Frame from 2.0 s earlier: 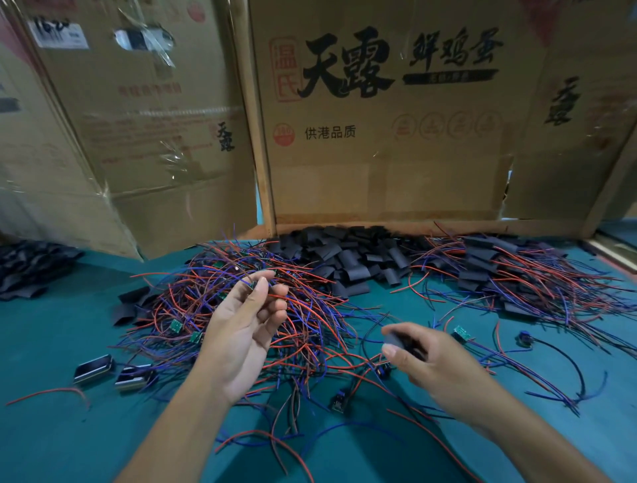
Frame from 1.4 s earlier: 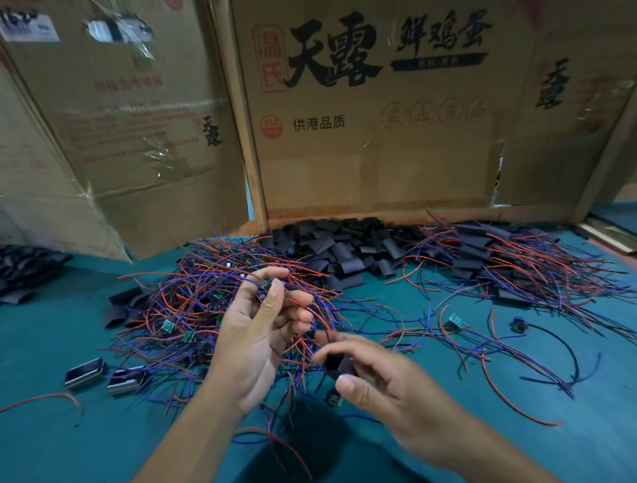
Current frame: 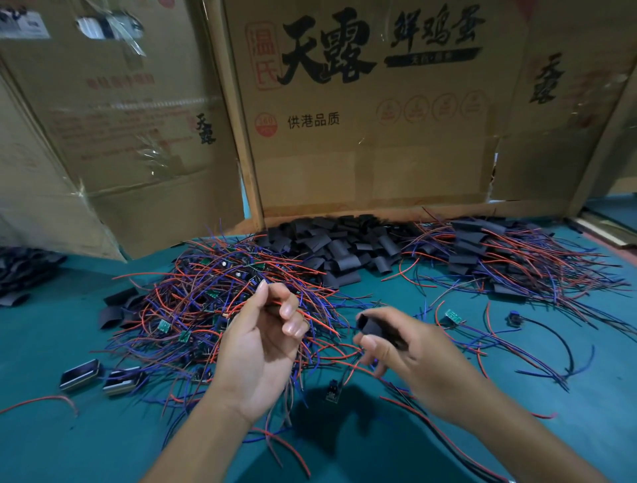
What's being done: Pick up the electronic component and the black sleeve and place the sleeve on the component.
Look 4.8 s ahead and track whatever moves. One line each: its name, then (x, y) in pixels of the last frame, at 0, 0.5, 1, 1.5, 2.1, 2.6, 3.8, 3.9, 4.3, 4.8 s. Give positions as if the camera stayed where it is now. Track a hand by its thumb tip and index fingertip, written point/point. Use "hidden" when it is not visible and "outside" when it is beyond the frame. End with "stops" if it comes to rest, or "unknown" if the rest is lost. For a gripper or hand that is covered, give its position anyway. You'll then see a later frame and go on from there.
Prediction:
small circuit board with red and blue wires: (271, 302) (272, 305) (269, 302) (277, 311) (347, 338) (338, 323) (350, 337) (353, 340) (438, 222) hidden
black heat-shrink sleeve: (376, 328) (353, 354) (351, 352) (348, 357) (364, 351) (384, 338) (366, 346) (365, 351) (440, 225) (439, 253)
left hand: (269, 283)/(287, 295) (274, 286)/(288, 303) (271, 287)/(280, 300) (285, 293)/(298, 312) (353, 326)/(371, 324) (323, 318)/(331, 319) (354, 331)/(357, 340) (355, 331)/(358, 340) (266, 304)/(258, 319) (238, 306)/(235, 317)
right hand: (358, 337)/(355, 326) (338, 365)/(337, 362) (340, 362)/(331, 352) (344, 357)/(327, 352) (352, 340)/(349, 355) (363, 350)/(363, 332) (350, 356)/(349, 312) (349, 358)/(347, 321) (432, 225)/(433, 222) (369, 261)/(388, 258)

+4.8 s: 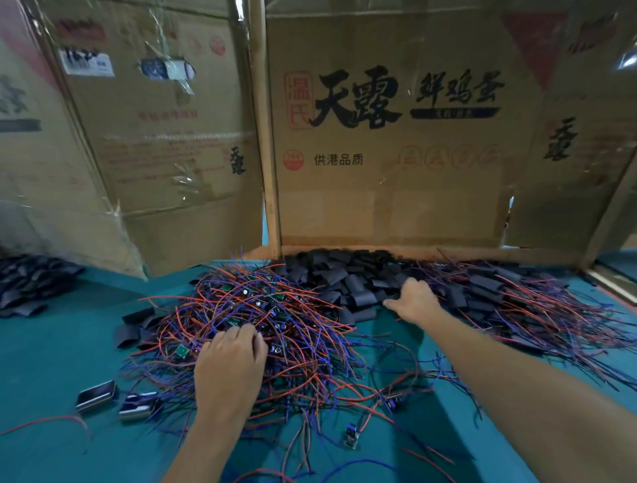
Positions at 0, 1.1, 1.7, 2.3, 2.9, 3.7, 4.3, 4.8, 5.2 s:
small circuit board with red and blue wires: hidden (253, 375) (277, 370) (330, 370) (306, 344) (296, 331) (261, 321) (269, 324) (270, 326)
black heat-shrink sleeve: hidden (414, 385) (412, 388) (413, 382) (408, 379) (372, 426) (358, 426) (353, 431) (354, 435)
left hand: (258, 337)/(255, 348) (265, 378)/(262, 367) (295, 373)/(294, 358) (352, 382)/(338, 368) (301, 321)/(314, 336) (288, 313)/(319, 320) (252, 304)/(275, 318) (260, 306)/(282, 318) (262, 306)/(285, 319)
right hand: (385, 299)/(404, 297) (397, 398)/(402, 378) (395, 395)/(401, 380) (394, 394)/(401, 378) (391, 399)/(393, 380) (362, 455)/(358, 427) (340, 452)/(349, 433) (342, 457)/(335, 430) (345, 465)/(339, 434)

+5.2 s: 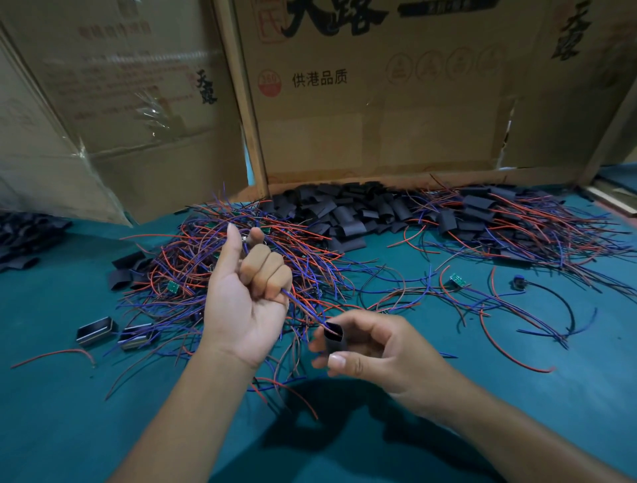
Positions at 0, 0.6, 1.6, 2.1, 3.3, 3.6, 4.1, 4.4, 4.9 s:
small circuit board with red and blue wires: (245, 244) (358, 281) (361, 285) (365, 287) hidden hidden hidden hidden hidden
black heat-shrink sleeve: (334, 338) (373, 293) (381, 294) (382, 293) hidden hidden hidden hidden hidden
left hand: (235, 225)/(258, 236) (362, 278)/(383, 268) (365, 279)/(367, 271) (362, 286)/(364, 282) (372, 315)/(360, 316) (382, 339)/(359, 339) (414, 354)/(384, 360) (292, 261)/(289, 269) (204, 339)/(225, 324)
right hand: (325, 363)/(320, 338) (356, 306)/(363, 288) (365, 305)/(367, 278) (367, 303)/(366, 280) (461, 166)/(471, 139) (354, 236)/(352, 216) (364, 214)/(364, 243) (397, 261)/(382, 294) (390, 273)/(379, 300)

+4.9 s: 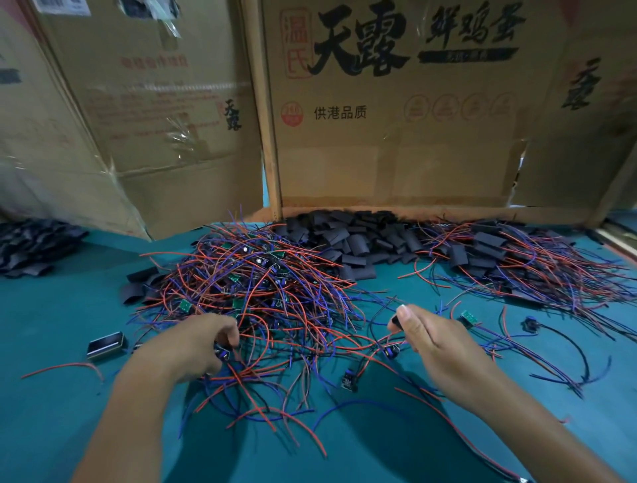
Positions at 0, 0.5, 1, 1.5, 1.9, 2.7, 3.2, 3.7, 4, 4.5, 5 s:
small circuit board with red and blue wires: (222, 353) (285, 315) (275, 264) (273, 264) (282, 269) (342, 308) (358, 317) (376, 317) (377, 321) (375, 328) (373, 338)
black heat-shrink sleeve: (399, 320) (456, 295) (431, 299) (409, 314) (407, 317) (387, 339) (393, 335) (404, 326) (398, 330) (397, 334) (385, 342)
left hand: (214, 362)/(235, 348) (290, 326)/(293, 313) (271, 258)/(281, 263) (266, 254)/(278, 263) (277, 257)/(289, 266) (351, 298)/(347, 307) (370, 317)/(356, 310) (365, 323)/(366, 313) (375, 327)/(373, 317) (379, 336)/(368, 321) (379, 346)/(370, 339)
right hand: (407, 310)/(393, 335) (468, 268)/(433, 299) (427, 302)/(421, 316) (386, 330)/(399, 305) (383, 327)/(400, 307) (365, 348)/(365, 320) (367, 342)/(374, 318) (385, 339)/(380, 308) (376, 345)/(373, 312) (377, 347)/(371, 312) (375, 358)/(373, 333)

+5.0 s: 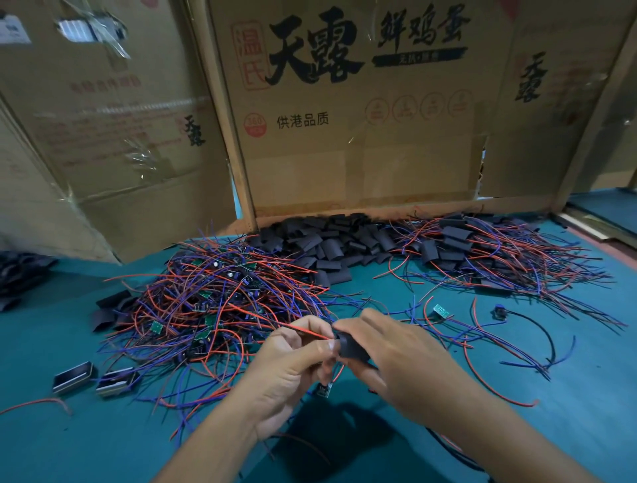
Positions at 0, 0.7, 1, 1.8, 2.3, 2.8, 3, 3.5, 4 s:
black heat-shrink sleeve: hidden hidden hidden hidden (344, 248) (403, 304) (400, 305) (387, 310) (394, 302)
left hand: (344, 350)/(334, 343) (350, 358)/(338, 350) (350, 361)/(338, 356) (272, 315)/(261, 333) (255, 306)/(246, 329) (212, 304)/(210, 299) (210, 294)/(211, 282) (246, 261)/(232, 258) (259, 223)/(256, 229)
right hand: (342, 362)/(339, 337) (344, 352)/(335, 330) (342, 354)/(335, 337) (350, 250)/(356, 246) (336, 250)/(349, 247) (408, 300)/(396, 295) (404, 302)/(392, 299) (391, 309)/(376, 312) (397, 299)/(381, 303)

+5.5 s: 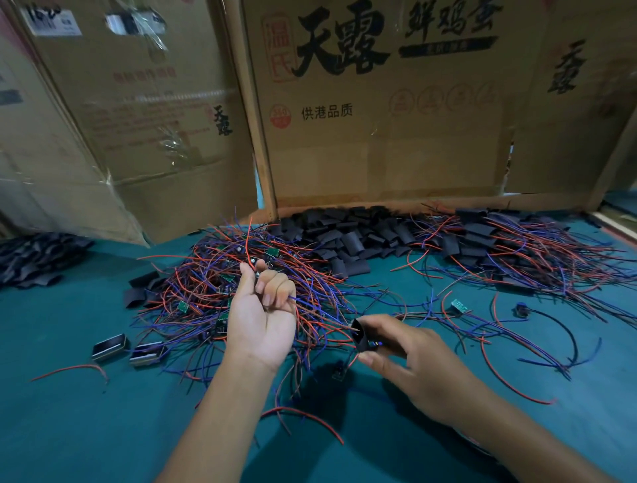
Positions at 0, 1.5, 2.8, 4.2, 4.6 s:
small circuit board with red and blue wires: (254, 268) (370, 296) (364, 321) hidden hidden
black heat-shrink sleeve: (362, 336) (395, 307) (386, 323) hidden hidden
left hand: (248, 262)/(262, 265) (364, 295)/(357, 291) (372, 328)/(355, 321) (288, 294)/(282, 312) (337, 295)/(319, 274)
right hand: (360, 354)/(352, 327) (386, 320)/(383, 292) (378, 331)/(375, 309) (350, 274)/(350, 257) (355, 249)/(353, 255)

